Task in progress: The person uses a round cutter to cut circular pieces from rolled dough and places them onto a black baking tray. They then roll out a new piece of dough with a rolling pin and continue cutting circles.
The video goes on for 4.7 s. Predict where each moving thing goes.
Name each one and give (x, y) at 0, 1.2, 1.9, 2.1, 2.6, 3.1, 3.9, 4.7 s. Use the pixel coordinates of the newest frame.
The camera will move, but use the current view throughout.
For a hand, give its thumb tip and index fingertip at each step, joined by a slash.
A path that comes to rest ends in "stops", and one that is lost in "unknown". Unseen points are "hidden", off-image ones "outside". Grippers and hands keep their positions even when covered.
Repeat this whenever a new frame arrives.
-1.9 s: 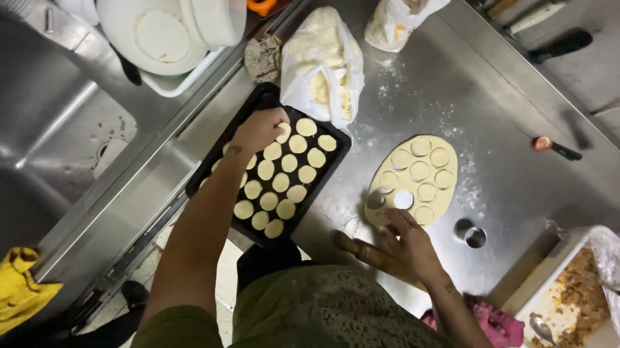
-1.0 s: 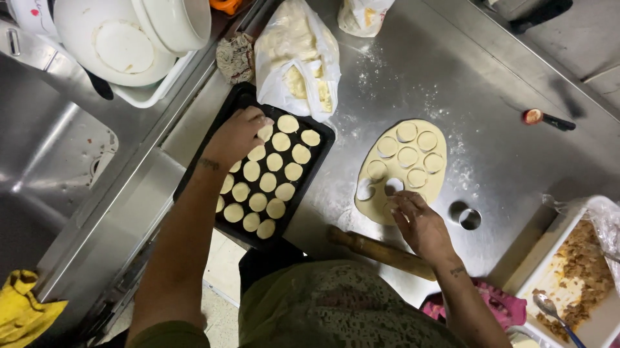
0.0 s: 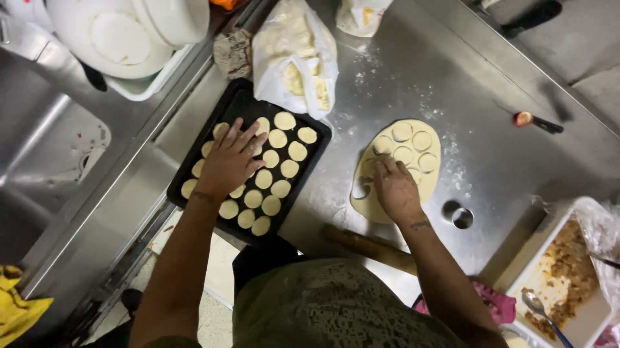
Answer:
rolled dough sheet with cut-outs: (397, 169) (397, 169) (397, 169) (397, 169) (397, 169) (397, 169) (396, 171) (385, 189)
round dough piece: (371, 168) (371, 183) (234, 139) (239, 118) (245, 120) (240, 122) stops
left hand: (268, 161)/(269, 133) (336, 216)/(338, 199) (242, 143)/(242, 125) (239, 115)/(244, 98) (241, 112)/(245, 104) (237, 120)/(235, 113) (376, 164)/(369, 142) (370, 214)/(363, 207)
right hand: (377, 178)/(376, 166) (373, 188)/(370, 178) (341, 217)/(345, 209) (345, 232)/(346, 218) (359, 217)/(354, 201) (399, 195)/(402, 189) (428, 127)/(428, 121) (414, 203)/(415, 193)

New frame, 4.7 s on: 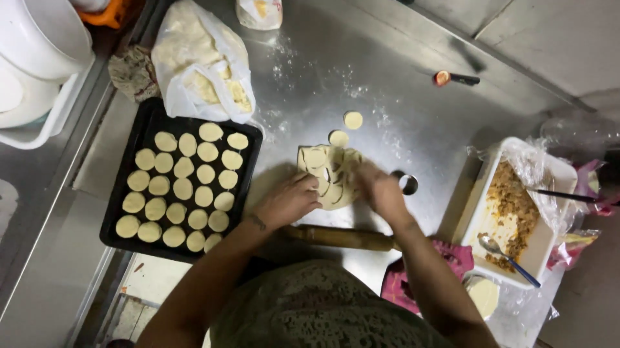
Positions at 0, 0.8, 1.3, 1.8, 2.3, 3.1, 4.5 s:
round dough piece: hidden (298, 186) (129, 146) (162, 117) (152, 108) hidden (157, 117)
round dough piece: (354, 120) (355, 130) (277, 169) (182, 132) (183, 125) stops
left hand: (318, 205)/(311, 200) (305, 195)/(305, 185) (125, 149)/(119, 136) (160, 113)/(161, 104) (155, 109)/(156, 114) (155, 112)/(157, 113) (180, 146)/(170, 137)
right hand: (358, 184)/(357, 174) (354, 131)/(356, 123) (273, 180)/(267, 166) (180, 138)/(171, 128) (183, 125)/(170, 117) (177, 125)/(165, 118) (335, 182)/(332, 177)

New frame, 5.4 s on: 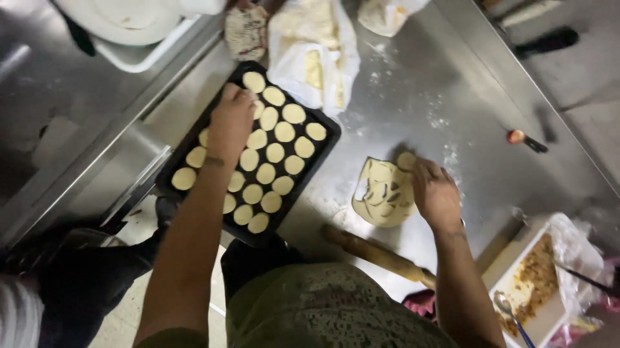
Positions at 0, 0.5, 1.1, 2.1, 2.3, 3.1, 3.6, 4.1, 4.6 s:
round dough piece: (407, 160) (406, 162) (403, 165) (230, 98) stops
left hand: (256, 107)/(252, 99) (221, 103)/(215, 106) (197, 127)/(200, 127) (220, 111)/(219, 102) (223, 111)/(221, 103) (244, 124)/(249, 122) (267, 148)/(271, 134) (294, 185)/(277, 154) (266, 225)/(258, 224)
right hand: (413, 177)/(413, 168) (406, 173)/(414, 158) (398, 164)/(398, 153) (237, 95)/(222, 78) (241, 89)/(222, 76) (291, 121)/(265, 113) (319, 165)/(297, 150) (298, 186)/(295, 152) (335, 210)/(336, 183)

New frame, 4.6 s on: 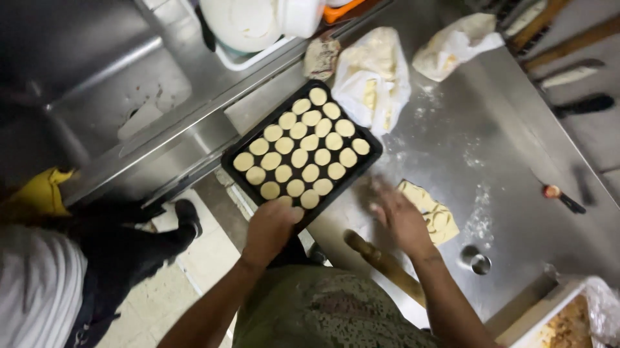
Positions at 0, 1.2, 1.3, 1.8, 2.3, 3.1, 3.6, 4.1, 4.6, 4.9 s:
black baking tray: (302, 155) (302, 160) (302, 160) (302, 160) (302, 160) (282, 145) (277, 134) stops
rolled dough sheet with cut-outs: (429, 212) (429, 212) (429, 212) (409, 211) (409, 213) (401, 216) (405, 219) (404, 204) (420, 209) (427, 267)
wooden rolling pin: (389, 270) (489, 306) (495, 314) (494, 293) stops
left hand: (303, 215)/(296, 213) (231, 281)/(230, 281) (226, 284)/(228, 284) (196, 316)/(201, 317) (226, 262)/(234, 263) (241, 178)/(233, 180) (243, 171)/(240, 162) (378, 216)/(379, 209) (381, 94)/(365, 63) (431, 110)/(446, 102)
right hand: (370, 207)/(375, 184) (469, 309)/(503, 304) (475, 308)/(512, 302) (407, 226)/(437, 216) (433, 222)/(438, 217) (382, 232)/(405, 208) (418, 209)/(420, 198) (380, 215)/(400, 192) (437, 193)/(430, 193) (443, 256)/(439, 240)

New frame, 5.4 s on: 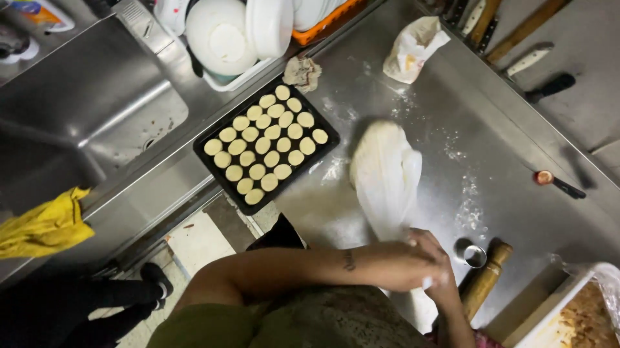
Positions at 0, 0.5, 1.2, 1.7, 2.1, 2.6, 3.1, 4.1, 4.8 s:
rolled dough sheet with cut-outs: (418, 252) (425, 242) (361, 236) stops
white plastic bag of dough: (387, 182) (382, 203) (369, 209) stops
left hand: (421, 267)/(442, 265) (360, 279)/(376, 280) (251, 230)/(254, 228) (211, 268)/(217, 269) (202, 303)/(207, 307) (212, 281)/(214, 280) (212, 294)/(216, 293) (200, 297)/(207, 297) (203, 298)/(210, 297)
right hand: (412, 264)/(404, 235) (433, 239)/(431, 229) (339, 180)/(339, 173) (315, 143)/(295, 133) (315, 151)/(288, 156) (274, 167)/(267, 175) (247, 187)/(245, 197) (271, 147)/(252, 143) (303, 124)/(276, 116)

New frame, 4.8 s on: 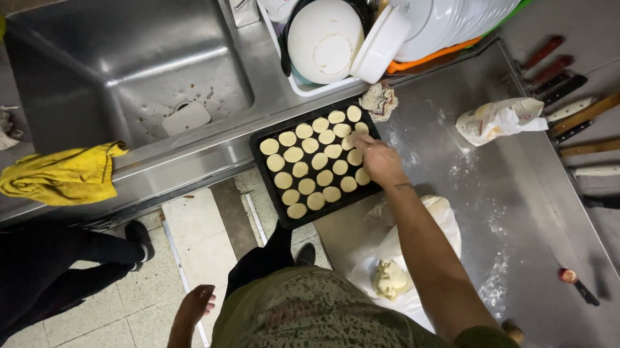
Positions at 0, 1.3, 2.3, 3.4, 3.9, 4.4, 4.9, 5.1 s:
white plastic bag of dough: (412, 256) (412, 256) (412, 256) (427, 258) (443, 260) (425, 245) (434, 252) (434, 255)
left hand: (210, 288)/(215, 288) (216, 286)/(220, 285) (224, 253)/(226, 251) (410, 249)/(415, 233) (449, 230)/(439, 235) (443, 248)/(446, 199) (436, 209)/(426, 208) (444, 214)/(430, 210)
right hand: (376, 155)/(351, 137) (344, 142)/(326, 125) (356, 255)/(333, 246) (414, 281)/(424, 265) (431, 256)/(434, 247) (424, 227)/(433, 221) (444, 250)/(450, 239) (450, 261)/(457, 245)

